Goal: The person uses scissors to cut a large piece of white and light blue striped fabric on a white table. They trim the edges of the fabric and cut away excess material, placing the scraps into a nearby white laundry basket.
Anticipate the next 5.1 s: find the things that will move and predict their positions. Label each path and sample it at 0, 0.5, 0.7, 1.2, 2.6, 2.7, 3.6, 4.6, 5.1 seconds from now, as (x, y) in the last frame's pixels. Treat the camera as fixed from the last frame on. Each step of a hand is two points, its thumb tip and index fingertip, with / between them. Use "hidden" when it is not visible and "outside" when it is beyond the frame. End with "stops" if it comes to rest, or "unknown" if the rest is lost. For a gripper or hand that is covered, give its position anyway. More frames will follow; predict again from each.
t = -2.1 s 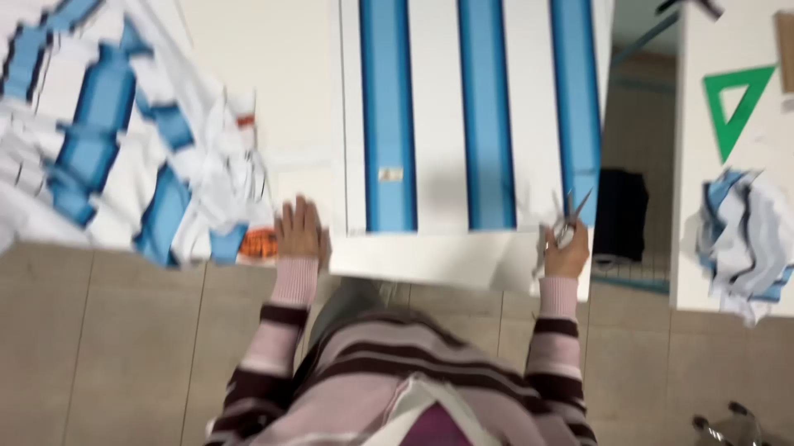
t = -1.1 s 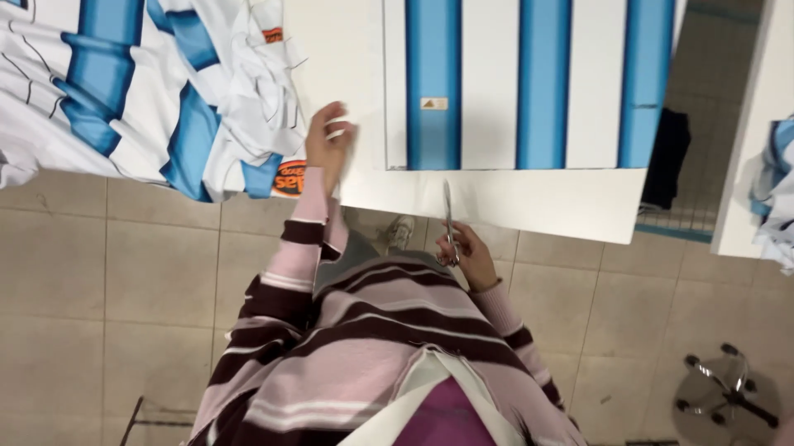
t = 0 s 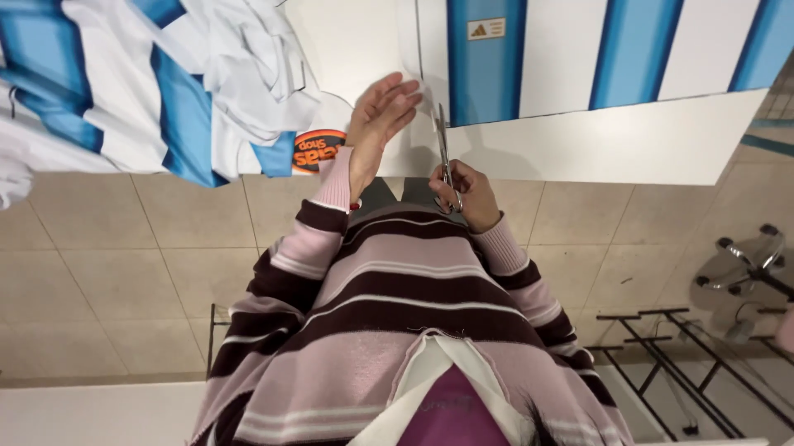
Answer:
metal scissors: (445, 161) (447, 179) (458, 185) (459, 198) (426, 165) (427, 166) (428, 157) (429, 146) (432, 143)
blue and white striped jersey panel: (583, 52) (572, 52) (575, 57) (564, 53) (555, 43) (555, 39) (554, 33) (572, 41) (574, 36)
left hand: (401, 97)/(401, 75) (417, 98)/(415, 110) (404, 89)/(397, 116) (411, 129)/(408, 125) (413, 128)/(395, 116) (412, 128)/(395, 116) (414, 131)/(394, 122) (416, 145)/(394, 132) (416, 143)/(396, 131)
right hand: (434, 182)/(437, 181) (437, 202)/(441, 200) (447, 211)/(449, 210) (451, 217)/(452, 212) (408, 193)/(422, 201) (408, 194)/(423, 203) (409, 176)/(421, 189) (409, 164)/(424, 182) (411, 164)/(427, 181)

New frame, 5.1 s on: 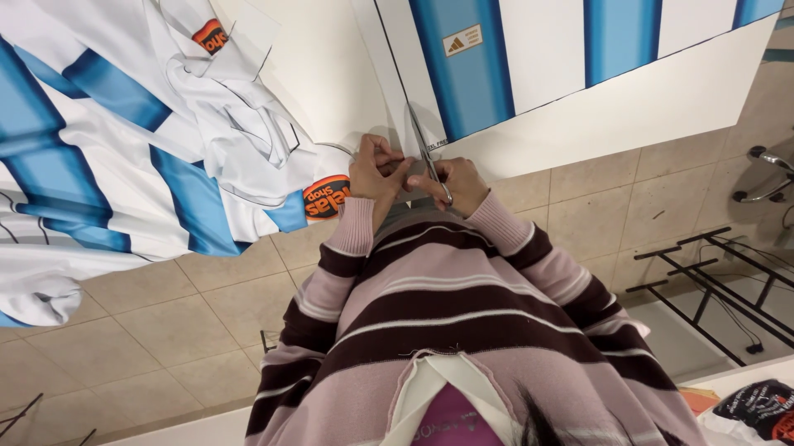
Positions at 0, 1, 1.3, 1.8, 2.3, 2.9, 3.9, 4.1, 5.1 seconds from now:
metal scissors: (427, 156) (423, 138) (419, 128) (419, 128) (417, 112) (415, 111) (534, 168) (451, 201) (447, 173)
blue and white striped jersey panel: (558, 47) (560, 48) (559, 45) (559, 42) (565, 44) (560, 42) (566, 55) (578, 72) (579, 84)
white fabric trim strip: (404, 146) (401, 138) (400, 133) (400, 130) (400, 121) (395, 124) (400, 147) (408, 162) (427, 175)
left hand: (411, 160)/(388, 152) (410, 162)/(388, 157) (412, 163)/(390, 159) (413, 160)/(390, 157) (417, 166)/(394, 161) (407, 163)/(384, 157) (394, 169)/(399, 163) (397, 180)/(402, 175) (415, 204)/(417, 196)
right hand: (409, 182)/(429, 194) (405, 162)/(428, 179) (400, 152)/(422, 169) (400, 152)/(425, 167) (396, 135)/(419, 152) (394, 138)/(423, 155) (529, 165)/(531, 150) (446, 220)/(445, 208) (430, 192)/(439, 196)

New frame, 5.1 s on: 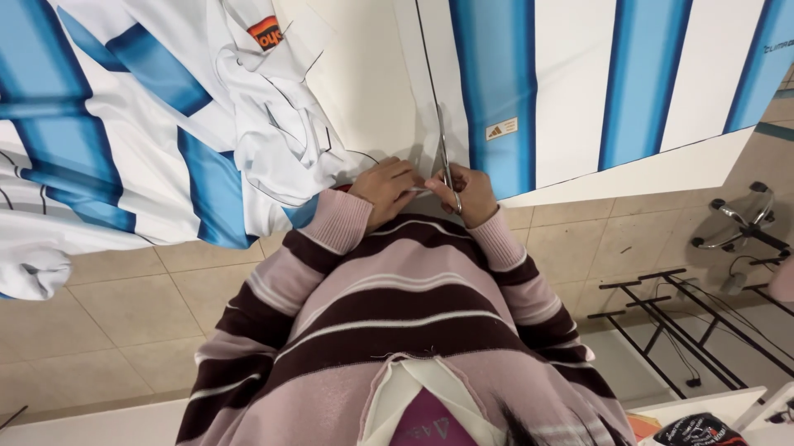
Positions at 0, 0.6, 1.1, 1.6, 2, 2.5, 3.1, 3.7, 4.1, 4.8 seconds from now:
metal scissors: (447, 164) (446, 161) (447, 157) (445, 142) (446, 141) (442, 121) (444, 119) (443, 104) (445, 104) (543, 153)
blue and white striped jersey panel: (589, 84) (588, 85) (587, 83) (585, 84) (589, 82) (591, 78) (592, 75) (591, 79) (592, 79) (592, 64)
white fabric trim strip: (427, 164) (425, 163) (427, 162) (426, 151) (426, 150) (426, 164) (426, 166) (426, 162) (426, 162) (348, 93)
left hand: (411, 192)/(415, 184) (410, 194)/(415, 187) (410, 196)/(415, 190) (411, 200)/(416, 194) (413, 198)/(417, 193) (411, 199)/(416, 194) (412, 200)/(418, 195) (414, 204)/(419, 200) (415, 205)/(420, 200) (317, 175)/(295, 134)
right hand: (428, 182)/(436, 187) (427, 182)/(438, 188) (428, 181)/(442, 189) (426, 164)/(434, 173) (427, 165)/(440, 176) (422, 146)/(437, 164) (422, 142)/(438, 161) (422, 126)/(435, 145) (422, 125)/(437, 144) (502, 166)/(531, 138)

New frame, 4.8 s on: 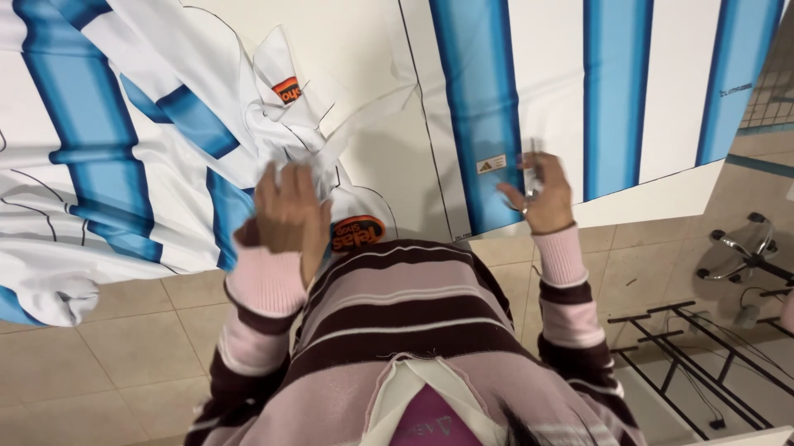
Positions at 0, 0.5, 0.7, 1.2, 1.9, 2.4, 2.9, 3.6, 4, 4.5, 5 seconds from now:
metal scissors: (533, 177) (545, 191) (554, 213) (443, 226) (434, 207) (433, 202) (432, 192) (428, 183) (429, 178) (424, 162) (425, 161)
blue and white striped jersey panel: (571, 99) (565, 101) (556, 111) (551, 127) (545, 123) (547, 122) (546, 120) (545, 116) (547, 118) (547, 109) (549, 108)
white fabric trim strip: (354, 126) (380, 94) (368, 139) (398, 181) (406, 188) (407, 187) (408, 185) (405, 180) (406, 180) (405, 168) (406, 167)
left hand: (324, 200)/(305, 164) (378, 117)/(378, 103) (381, 161)/(377, 156) (395, 206)/(401, 197) (396, 215)/(406, 206) stops
right hand: (496, 190)/(522, 164) (504, 200)/(558, 178) (520, 228)/(576, 198) (440, 251)/(440, 246) (419, 226)/(429, 224) (419, 225)/(430, 223) (417, 216)/(427, 217) (415, 210)/(430, 214) (414, 204)/(427, 209) (407, 190)/(423, 195) (410, 190)/(429, 195)

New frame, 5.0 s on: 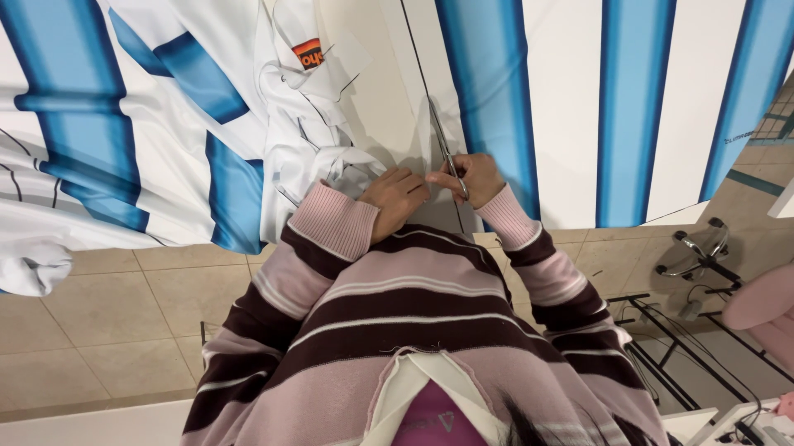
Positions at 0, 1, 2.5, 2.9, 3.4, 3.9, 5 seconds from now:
metal scissors: (445, 149) (443, 130) (442, 104) (436, 95) (428, 88) (426, 73) (428, 54)
blue and white striped jersey panel: (583, 107) (586, 106) (591, 105) (594, 99) (593, 93) (598, 87) (603, 83)
white fabric trim strip: (426, 154) (426, 143) (429, 152) (434, 152) (432, 150) (435, 144) (435, 131)
left hand: (411, 203)/(423, 198) (415, 204)/(422, 200) (416, 209)/(426, 203) (416, 213)/(426, 204) (420, 214)/(427, 208) (421, 215)/(431, 209) (425, 218)/(432, 212)
right hand: (427, 178)/(444, 185) (422, 158)/(442, 169) (419, 127)/(437, 141) (419, 122)/(439, 137) (415, 117)/(436, 133) (419, 103)/(440, 122) (417, 80)/(440, 100)

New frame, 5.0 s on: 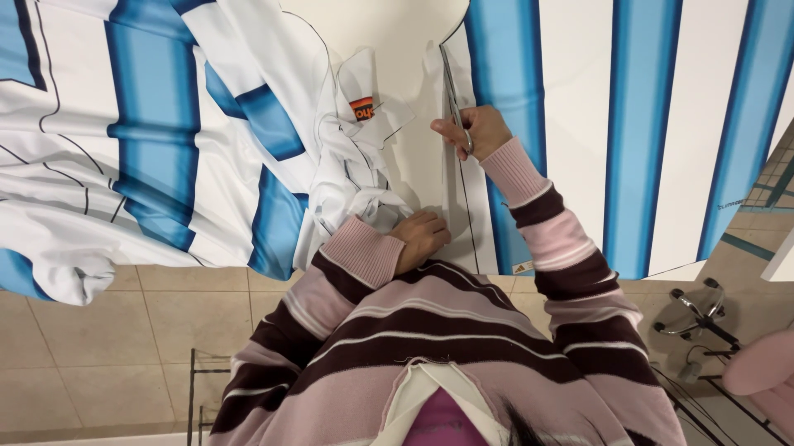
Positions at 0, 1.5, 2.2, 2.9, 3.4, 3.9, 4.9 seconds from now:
metal scissors: (455, 107) (367, 154) (292, 53) stops
blue and white striped jersey panel: (598, 129) (578, 112) (577, 54) (467, 45) (507, 58) (576, 48) outside
white fabric trim strip: (445, 167) (353, 164) hidden hidden hidden hidden hidden
left hand: (434, 247)/(441, 242) (340, 179)/(297, 124) (416, 164)/(419, 147) (321, 72)/(303, 39) (342, 86)/(330, 88) outside (642, 124)/(700, 83)
right hand: (431, 123)/(451, 141) (334, 188)/(342, 153) (537, 199)/(551, 187) (605, 124)/(610, 123) (595, 154)/(591, 154) outside (675, 184)/(740, 149)

